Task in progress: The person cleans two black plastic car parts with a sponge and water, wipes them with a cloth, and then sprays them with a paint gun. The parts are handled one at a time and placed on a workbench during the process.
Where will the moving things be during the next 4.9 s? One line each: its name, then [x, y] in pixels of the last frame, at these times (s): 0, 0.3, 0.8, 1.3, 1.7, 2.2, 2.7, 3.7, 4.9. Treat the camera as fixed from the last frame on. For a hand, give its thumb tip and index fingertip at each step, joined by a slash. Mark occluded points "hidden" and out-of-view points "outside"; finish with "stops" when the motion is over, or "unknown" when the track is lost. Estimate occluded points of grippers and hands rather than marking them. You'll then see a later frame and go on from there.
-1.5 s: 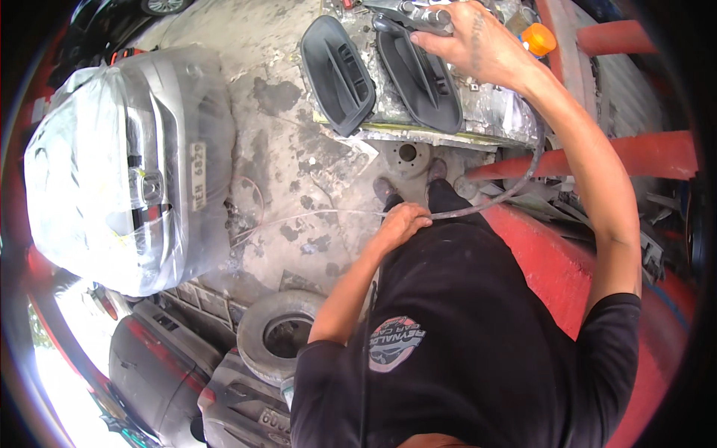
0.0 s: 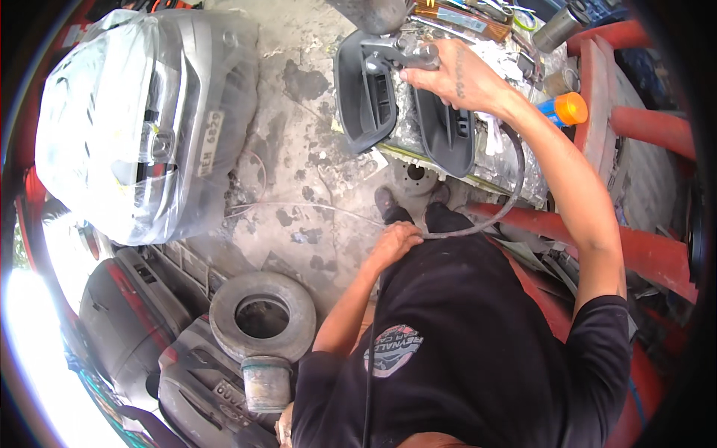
metal paint spray gun with cup: [392, 47] [413, 17] [396, 92] [373, 86] [389, 101] [409, 100] [411, 71] [415, 130] [428, 173]
long air hose: [443, 235] [443, 231] [443, 235] [445, 229] [449, 233] [444, 238] [445, 236] [448, 248] [421, 252]
left hand: [420, 240]/[419, 234] [420, 237]/[420, 232] [425, 238]/[424, 232] [426, 234]/[425, 228] [429, 236]/[428, 231] [422, 241]/[421, 235] [423, 239]/[423, 232] [428, 251]/[427, 243] [400, 243]/[403, 236]
right hand: [411, 72]/[434, 74] [425, 38]/[436, 34] [423, 108]/[430, 90] [404, 112]/[408, 90] [420, 130]/[425, 101] [435, 132]/[439, 109] [427, 97]/[435, 82] [442, 165]/[444, 136] [434, 216]/[444, 188]

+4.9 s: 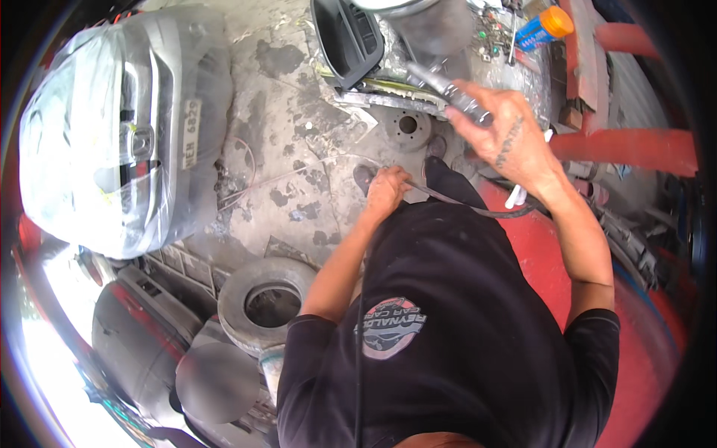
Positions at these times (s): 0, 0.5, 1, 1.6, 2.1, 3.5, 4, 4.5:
metal paint spray gun with cup: [435, 72] [431, 88] [428, 41] outside [320, 6] [286, 76] [293, 6] [294, 10]
long air hose: [432, 194] [396, 212] [379, 194] [333, 177] [291, 178] [240, 116] [245, 107] [241, 110]
left hand: [408, 188]/[410, 180] [370, 197]/[373, 188] [352, 178]/[357, 170] [312, 163]/[318, 158] [277, 160]/[283, 157] [244, 96]/[249, 99] stops
right hand: [452, 115]/[454, 89] [423, 135]/[441, 113] [420, 86]/[442, 70] [295, 16]/[324, 5] [284, 26]/[318, 25] [262, 59]/[277, 71] [259, 13]/[280, 22] [259, 18]/[281, 27]

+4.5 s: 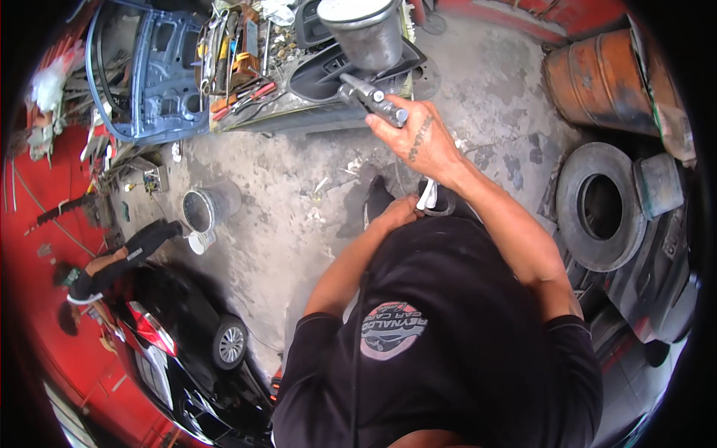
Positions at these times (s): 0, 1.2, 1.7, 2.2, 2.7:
metal paint spray gun with cup: [365, 81] [389, 73] [374, 64] [382, 63] [455, 60]
long air hose: [437, 213] [404, 225] [403, 222] [407, 206] [426, 216]
left hand: [418, 214]/[424, 205] [381, 220]/[391, 214] [386, 214]/[396, 205] [391, 209]/[399, 201] [399, 211]/[406, 202]
right hand: [374, 116]/[381, 103] [368, 100]/[396, 92] [360, 91]/[382, 94] [376, 99]/[392, 93] [438, 83]/[450, 89]

